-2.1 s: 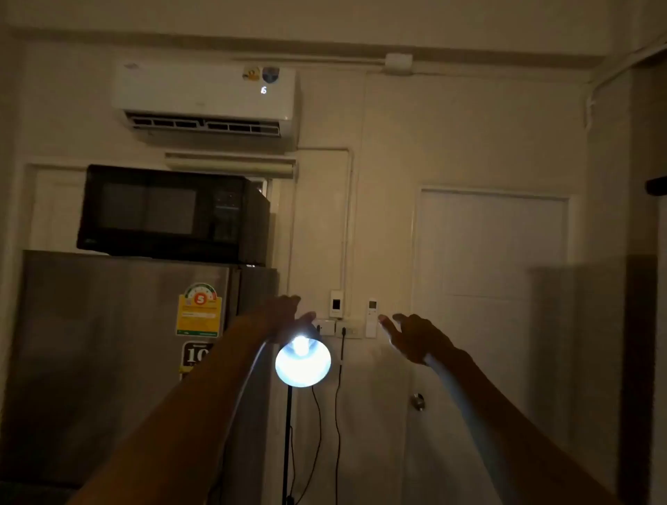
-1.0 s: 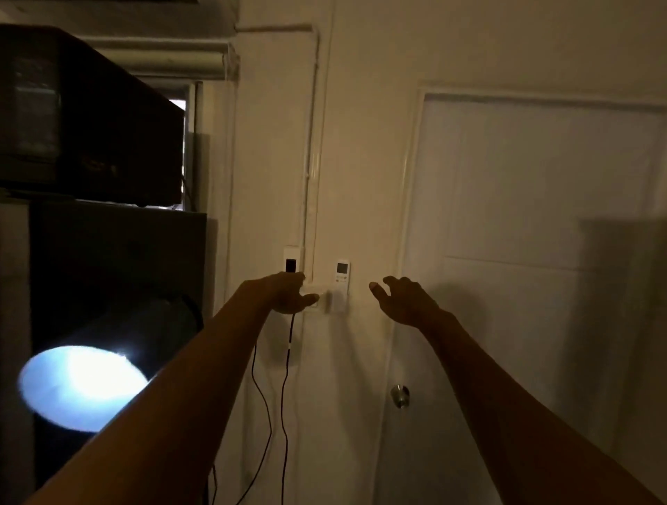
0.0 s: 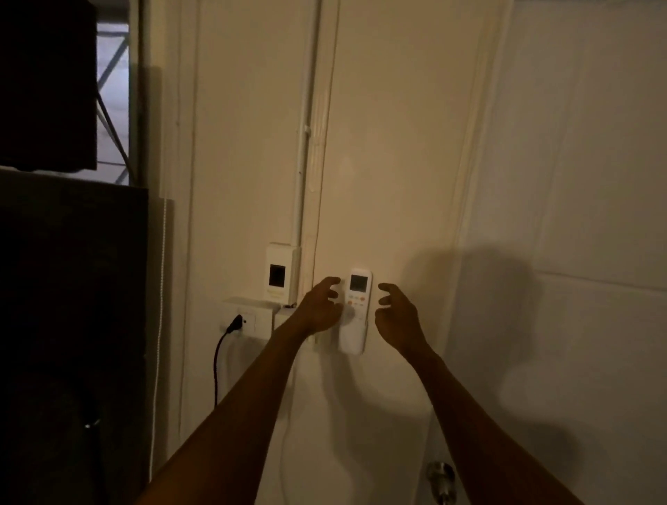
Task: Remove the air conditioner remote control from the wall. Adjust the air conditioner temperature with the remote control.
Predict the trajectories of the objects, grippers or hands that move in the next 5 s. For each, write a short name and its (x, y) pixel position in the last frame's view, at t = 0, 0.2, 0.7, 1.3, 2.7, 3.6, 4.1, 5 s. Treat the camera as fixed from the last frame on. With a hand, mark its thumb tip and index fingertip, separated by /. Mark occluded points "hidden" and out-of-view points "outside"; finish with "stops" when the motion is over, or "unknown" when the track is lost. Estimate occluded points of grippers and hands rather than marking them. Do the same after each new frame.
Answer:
white AUX air conditioner remote control: (355, 310) (355, 311) (355, 310) (360, 267) outside hidden hidden hidden
left hand: (344, 306)/(341, 281) (347, 304)/(346, 276) (343, 302)/(345, 276) (346, 262)/(348, 229) unknown
right hand: (380, 313)/(380, 288) (362, 303)/(370, 285) (362, 303)/(370, 285) (367, 262)/(375, 239) unknown

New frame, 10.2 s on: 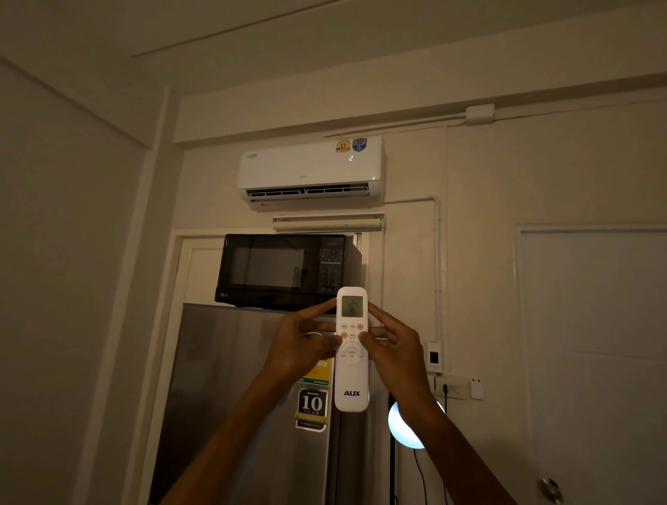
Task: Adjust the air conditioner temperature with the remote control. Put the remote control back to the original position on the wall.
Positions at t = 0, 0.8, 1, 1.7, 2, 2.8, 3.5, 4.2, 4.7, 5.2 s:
white AUX air conditioner remote control: (352, 349) (361, 328) (361, 331) (368, 332) (383, 331) (487, 342) (500, 349) (493, 353) (482, 357) (479, 357)
left hand: (338, 340)/(337, 301) (342, 319)/(345, 275) (344, 322)/(346, 278) (350, 323)/(354, 281) (367, 322)/(369, 281) (477, 336)/(473, 306) (495, 346)/(487, 322) (489, 351)/(482, 333) (480, 355)/(474, 339) (475, 355)/(471, 340)
right hand: (360, 335)/(370, 304) (374, 313)/(382, 277) (373, 316)/(381, 281) (380, 317)/(388, 283) (393, 316)/(401, 285) (493, 331)/(494, 306) (505, 342)/(507, 323) (498, 348)/(498, 334) (485, 353)/(486, 341) (484, 353)/(486, 343)

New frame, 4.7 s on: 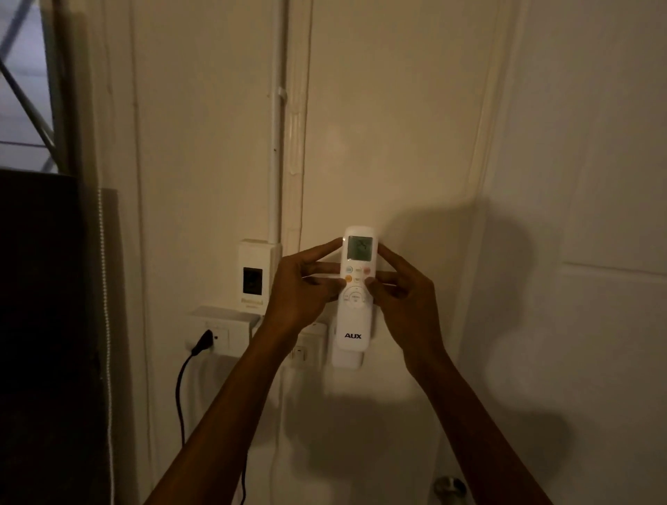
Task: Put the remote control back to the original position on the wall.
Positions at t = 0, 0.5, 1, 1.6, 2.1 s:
white AUX air conditioner remote control: (356, 288) (359, 282) (353, 292) (350, 313) (350, 317)
left hand: (350, 285)/(343, 240) (349, 279)/(345, 241) (344, 287)/(339, 254) (340, 307)/(337, 275) (341, 311)/(335, 282)
right hand: (368, 279)/(380, 245) (372, 274)/(384, 247) (364, 286)/(376, 261) (362, 304)/(368, 285) (364, 310)/(372, 289)

